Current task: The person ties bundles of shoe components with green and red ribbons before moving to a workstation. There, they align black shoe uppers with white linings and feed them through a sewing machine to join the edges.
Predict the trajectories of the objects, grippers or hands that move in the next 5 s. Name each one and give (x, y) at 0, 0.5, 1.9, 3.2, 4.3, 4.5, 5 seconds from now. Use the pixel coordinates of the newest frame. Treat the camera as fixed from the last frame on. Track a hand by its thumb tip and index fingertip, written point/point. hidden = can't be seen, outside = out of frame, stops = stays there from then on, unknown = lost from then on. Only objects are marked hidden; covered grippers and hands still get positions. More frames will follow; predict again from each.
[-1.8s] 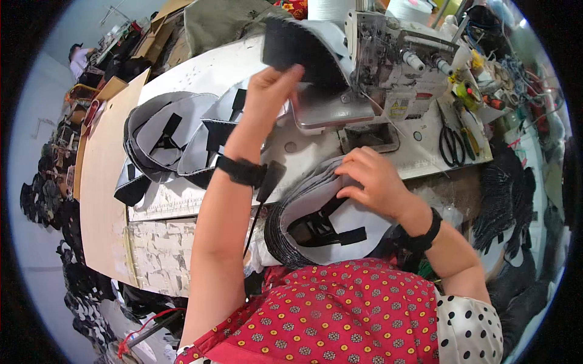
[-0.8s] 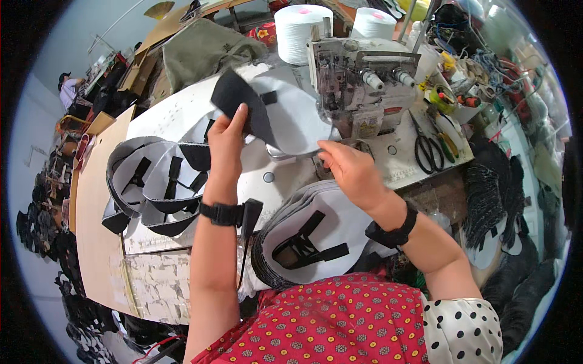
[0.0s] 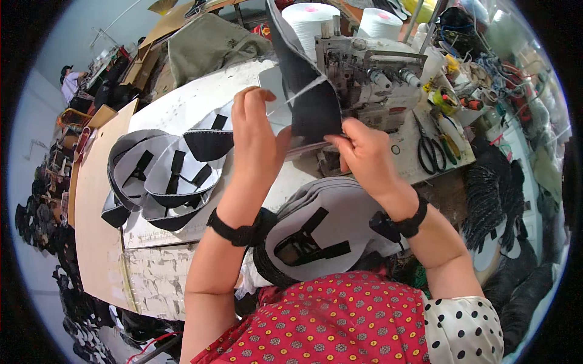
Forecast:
black shoe upper with white lining: (308, 86) (297, 125) (181, 163) stops
black shoe upper with white lining: (319, 229) (319, 229) (306, 141) (335, 106) (277, 92) (224, 113) (210, 143)
black shoe upper with white lining: hidden hidden (317, 232) (317, 232) (317, 232) (306, 235) (320, 192)
left hand: (281, 129)/(271, 99) (254, 106)/(269, 114) (228, 104)/(253, 125) (298, 136)/(291, 102) (284, 122)/(280, 123) (214, 122)/(213, 132) (240, 141)/(239, 170)
right hand: (332, 140)/(335, 137) (346, 168)/(340, 162) (342, 132)/(337, 129) (333, 140)/(334, 134) (326, 197)/(327, 189) (327, 215)/(327, 203) (361, 150)/(359, 149)

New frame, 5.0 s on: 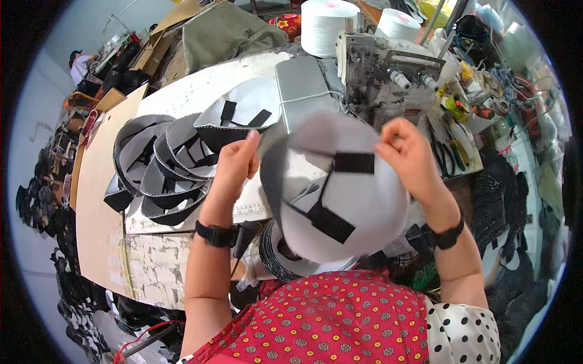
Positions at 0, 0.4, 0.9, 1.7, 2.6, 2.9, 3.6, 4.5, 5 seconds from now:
black shoe upper with white lining: (335, 187) (316, 102) (302, 113) (320, 134) (300, 82) (234, 99) (233, 121) stops
black shoe upper with white lining: hidden (324, 228) (324, 228) (324, 228) (324, 228) (323, 224) (297, 103) (349, 72) (309, 97)
left hand: (253, 131)/(250, 160) (280, 85)/(284, 90) (315, 150)/(324, 148) (298, 118)/(300, 117) (296, 104)/(293, 113) (224, 116)/(217, 126) (265, 95)/(265, 109) (311, 123)/(304, 89) (250, 84)/(269, 90)
right hand: (375, 148)/(374, 147) (346, 138)/(342, 130) (351, 137)/(352, 130) (359, 162)/(353, 154) (330, 198)/(331, 187) (348, 211)/(350, 204) (344, 148)/(345, 133) (350, 136)/(347, 131) (351, 152)/(349, 147)

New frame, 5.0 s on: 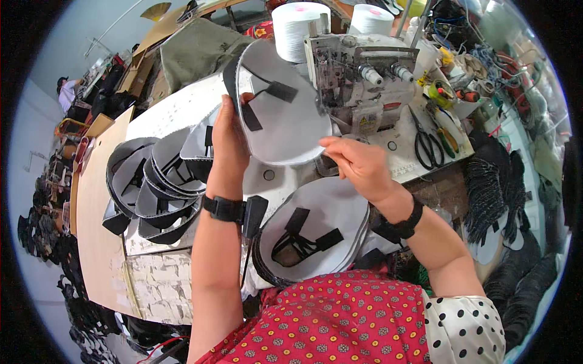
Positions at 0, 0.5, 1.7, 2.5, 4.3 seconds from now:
black shoe upper with white lining: (278, 107) (275, 126) (208, 146) stops
black shoe upper with white lining: (314, 229) (314, 229) (336, 227) (270, 125) (279, 117)
left hand: (226, 100)/(245, 103) (306, 153)/(301, 150) (277, 190)/(280, 194) (252, 127)/(256, 146) (310, 153)/(302, 140)
right hand: (333, 154)/(329, 150) (327, 174)/(325, 167) (364, 191)/(361, 187) (328, 150)/(327, 133) (332, 188)/(333, 173)

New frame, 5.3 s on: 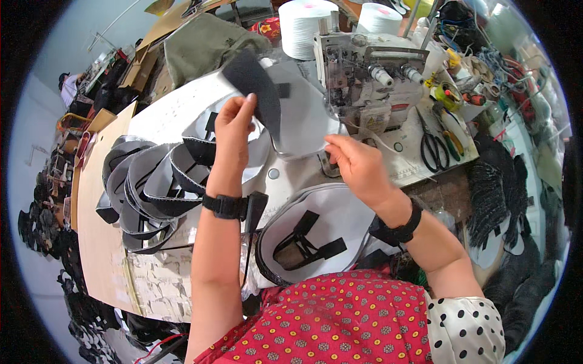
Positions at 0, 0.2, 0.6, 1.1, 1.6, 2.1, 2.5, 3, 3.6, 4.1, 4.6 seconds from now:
black shoe upper with white lining: (284, 107) (280, 125) (300, 104) (327, 136) (284, 105) (291, 102) (219, 112) (209, 145) stops
black shoe upper with white lining: (314, 232) (314, 232) (314, 232) (314, 232) (314, 232) (314, 232) (307, 238) (296, 128) (282, 126) (303, 80) (291, 119)
left hand: (253, 97)/(256, 106) (264, 136)/(269, 156) (285, 156)/(300, 141) (300, 137)/(299, 114) (238, 93)/(250, 101) (302, 131)/(296, 144) (203, 129)/(200, 140) (236, 98)/(271, 96) (292, 162)/(296, 158) (282, 128)/(272, 98) (248, 109)/(264, 112)
right hand: (330, 148)/(328, 136) (335, 149)/(335, 132) (337, 150)/(337, 141) (339, 148)/(338, 138) (336, 154)/(336, 146) (329, 194)/(330, 186) (326, 217)/(327, 206) (343, 128)/(336, 122) (342, 137)/(343, 128) (334, 139)/(337, 134) (347, 164)/(340, 160)

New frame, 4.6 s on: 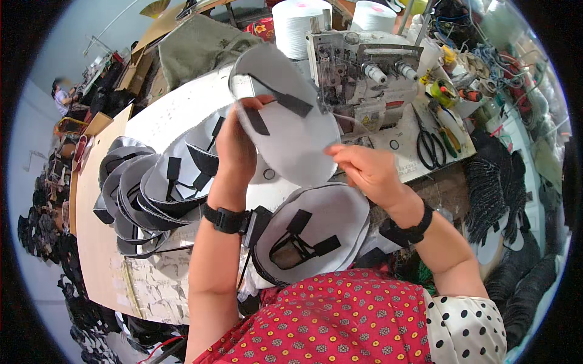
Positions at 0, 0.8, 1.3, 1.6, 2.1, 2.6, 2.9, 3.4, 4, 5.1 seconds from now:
black shoe upper with white lining: (284, 118) (264, 89) (207, 137) (207, 137) (207, 137) (207, 137) (207, 137) (207, 137) (207, 137) hidden
black shoe upper with white lining: (312, 232) (303, 238) (304, 167) (280, 109) (276, 124) (297, 82) (291, 135) (276, 127) (210, 121) (206, 132)
black shoe upper with white lining: hidden hidden (308, 233) (308, 233) (308, 233) (308, 233) (308, 233) (308, 233) (308, 233) (269, 126)
left hand: (242, 110)/(258, 112) (253, 97)/(253, 112) (219, 123)/(216, 131) (246, 94)/(256, 98) (293, 155)/(305, 148) (288, 128)/(276, 95) (267, 118)/(274, 121) (259, 136)/(269, 157) (205, 129)/(199, 141) (260, 133)/(263, 145)
right hand: (342, 163)/(335, 159) (310, 207)/(310, 195) (345, 133)/(340, 133) (327, 148)/(321, 140) (333, 138)/(335, 128) (328, 139)/(332, 131) (346, 162)/(341, 159) (338, 142)/(338, 130) (305, 219)/(304, 205) (328, 149)/(331, 134)

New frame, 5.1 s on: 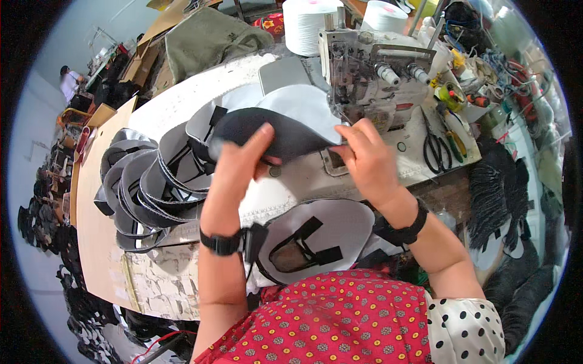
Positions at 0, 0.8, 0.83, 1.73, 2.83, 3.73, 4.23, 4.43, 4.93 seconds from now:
black shoe upper with white lining: (278, 123) (338, 104) (328, 122) (283, 121) (213, 158) stops
black shoe upper with white lining: (317, 239) (317, 239) (317, 239) (317, 239) (316, 152) (301, 103) (328, 132) (297, 130) (284, 125)
left hand: (268, 130)/(270, 142) (303, 134)/(296, 99) (305, 135)/(300, 105) (318, 149)/(308, 147) (205, 119)/(223, 138) (293, 155)/(306, 136) (309, 134)/(302, 115) (274, 115)/(282, 126) (266, 135)/(275, 160)
right hand: (336, 149)/(340, 133) (339, 141)/(341, 135) (341, 145)/(343, 138) (344, 161)/(346, 149) (352, 137)/(344, 135) (341, 148)/(344, 140) (343, 140)/(343, 136) (356, 164)/(347, 163) (350, 139)/(349, 130)

